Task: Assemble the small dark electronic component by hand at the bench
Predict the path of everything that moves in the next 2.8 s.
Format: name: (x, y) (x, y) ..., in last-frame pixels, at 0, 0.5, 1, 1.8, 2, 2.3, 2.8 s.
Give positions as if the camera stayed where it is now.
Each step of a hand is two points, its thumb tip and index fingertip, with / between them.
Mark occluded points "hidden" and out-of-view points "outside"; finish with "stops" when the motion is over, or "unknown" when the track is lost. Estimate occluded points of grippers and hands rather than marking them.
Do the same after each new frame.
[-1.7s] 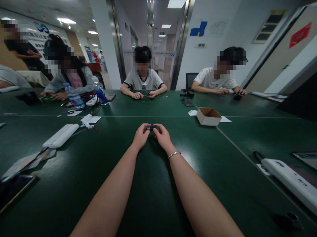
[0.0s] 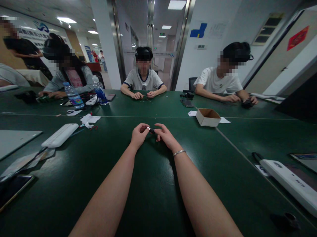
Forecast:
left hand: (149, 128)/(149, 127) (149, 128)/(149, 128) (148, 127)/(148, 128) (148, 127)/(147, 128) (148, 127)/(147, 129) (148, 127)/(147, 129) (145, 124)/(146, 135)
right hand: (154, 131)/(156, 125) (154, 130)/(156, 123) (154, 133)/(156, 123) (153, 133)/(155, 125) (155, 129)/(154, 126) (154, 129)/(153, 127) (152, 134)/(151, 129)

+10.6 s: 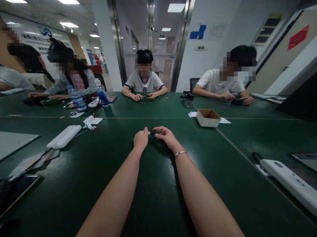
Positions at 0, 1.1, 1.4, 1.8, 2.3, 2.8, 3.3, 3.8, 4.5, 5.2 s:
left hand: (147, 127)/(149, 138) (148, 127)/(150, 128) (148, 128)/(150, 127) (149, 128)/(149, 126) (151, 127)/(150, 132) (149, 126)/(149, 136) (155, 130)/(154, 129) (150, 126)/(150, 136) (152, 128)/(151, 132) (150, 128)/(151, 127)
right hand: (155, 136)/(154, 129) (156, 128)/(156, 130) (156, 128)/(156, 130) (156, 128)/(156, 131) (155, 131)/(156, 128) (154, 133)/(154, 129) (159, 125)/(159, 131) (156, 130)/(156, 129) stops

